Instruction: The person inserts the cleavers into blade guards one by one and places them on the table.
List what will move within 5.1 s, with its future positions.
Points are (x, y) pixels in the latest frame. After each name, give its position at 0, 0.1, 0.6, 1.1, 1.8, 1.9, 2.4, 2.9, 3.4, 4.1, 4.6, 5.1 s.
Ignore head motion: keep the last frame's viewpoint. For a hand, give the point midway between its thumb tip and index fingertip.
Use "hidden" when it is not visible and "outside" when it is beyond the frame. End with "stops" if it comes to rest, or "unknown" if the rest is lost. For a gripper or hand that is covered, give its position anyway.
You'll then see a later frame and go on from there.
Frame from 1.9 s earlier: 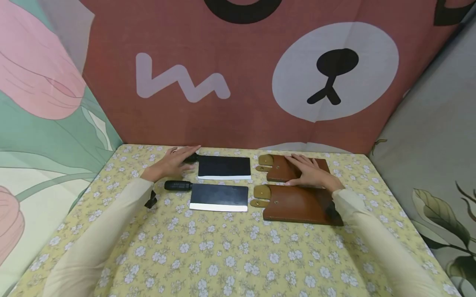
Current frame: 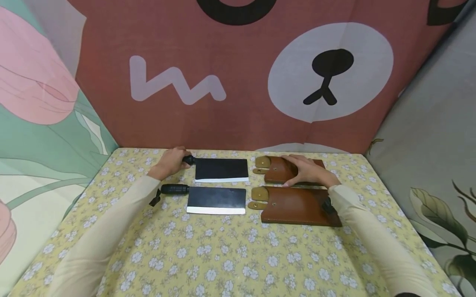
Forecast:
black-handled cleaver: (215, 169) (215, 169) (219, 166) (225, 165) (228, 164) (228, 163) (229, 166) (231, 167) (234, 167) (238, 168) stops
left hand: (193, 161) (193, 161) (195, 158) (202, 157) (205, 157) (205, 156) (206, 158) (209, 158) (212, 158) (217, 157) stops

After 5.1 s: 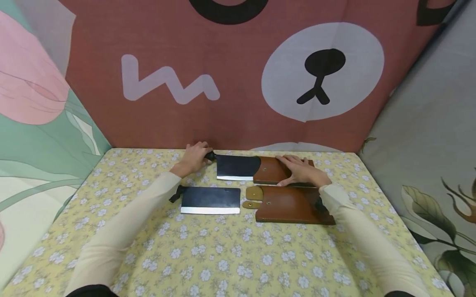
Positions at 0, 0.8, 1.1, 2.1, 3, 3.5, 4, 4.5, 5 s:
brown leather blade guard: (283, 170) (281, 170) (279, 170) (275, 170) (270, 169) (267, 169) stops
left hand: (215, 156) (216, 156) (218, 156) (219, 156) (223, 155) (226, 155) (228, 156) (230, 155) (234, 157)
right hand: (279, 170) (278, 170) (277, 171) (272, 170) (267, 169) (264, 169) stops

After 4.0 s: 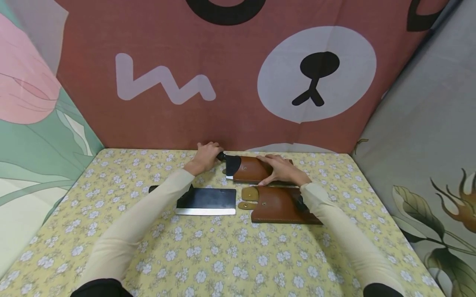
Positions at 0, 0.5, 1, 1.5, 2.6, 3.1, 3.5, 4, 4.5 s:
right hand: (260, 170) (259, 170) (258, 170) (258, 170) (257, 169) (258, 171) (259, 171) (264, 175) (268, 179)

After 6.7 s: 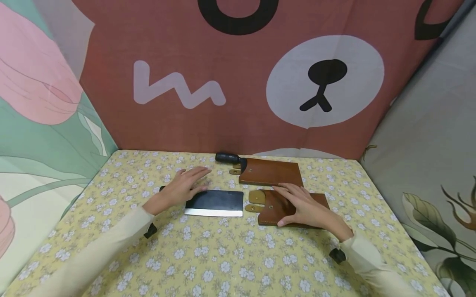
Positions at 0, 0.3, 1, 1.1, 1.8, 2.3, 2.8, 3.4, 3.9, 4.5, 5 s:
left hand: (211, 180) (205, 181) (199, 185) (197, 186) (191, 189) (187, 192) (184, 192) (184, 193) (183, 195) (187, 196) (190, 196)

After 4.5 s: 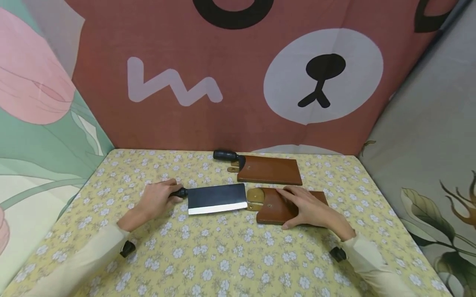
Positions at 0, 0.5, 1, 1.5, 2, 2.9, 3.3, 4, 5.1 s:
black-handled cleaver: (210, 198) (213, 200) (217, 200) (217, 199) (218, 198) (221, 200) (222, 201) (226, 201) (228, 199)
brown leather blade guard: (290, 207) (290, 207) (289, 207) (288, 207) (286, 206) (285, 205) (285, 206) (280, 206) (276, 204)
left hand: (185, 195) (188, 195) (191, 191) (191, 192) (192, 191) (196, 193) (197, 193) (202, 192) (206, 189)

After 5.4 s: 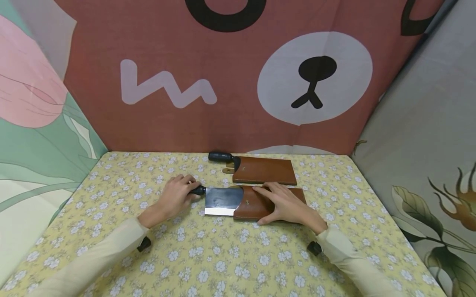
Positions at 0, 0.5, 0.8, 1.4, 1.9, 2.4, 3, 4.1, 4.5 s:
black-handled cleaver: (224, 200) (224, 199) (224, 199) (224, 197) (226, 196) (227, 194) (226, 191) (224, 187) (223, 186)
brown leather blade guard: (269, 204) (265, 204) (265, 204) (261, 202) (258, 202) (258, 201) (256, 201) (253, 199) (251, 198)
left hand: (203, 190) (205, 190) (207, 190) (211, 188) (215, 188) (219, 186) (221, 187) stops
right hand: (257, 206) (254, 206) (254, 206) (251, 205) (248, 204) (248, 203) (245, 203) (242, 200) (241, 199)

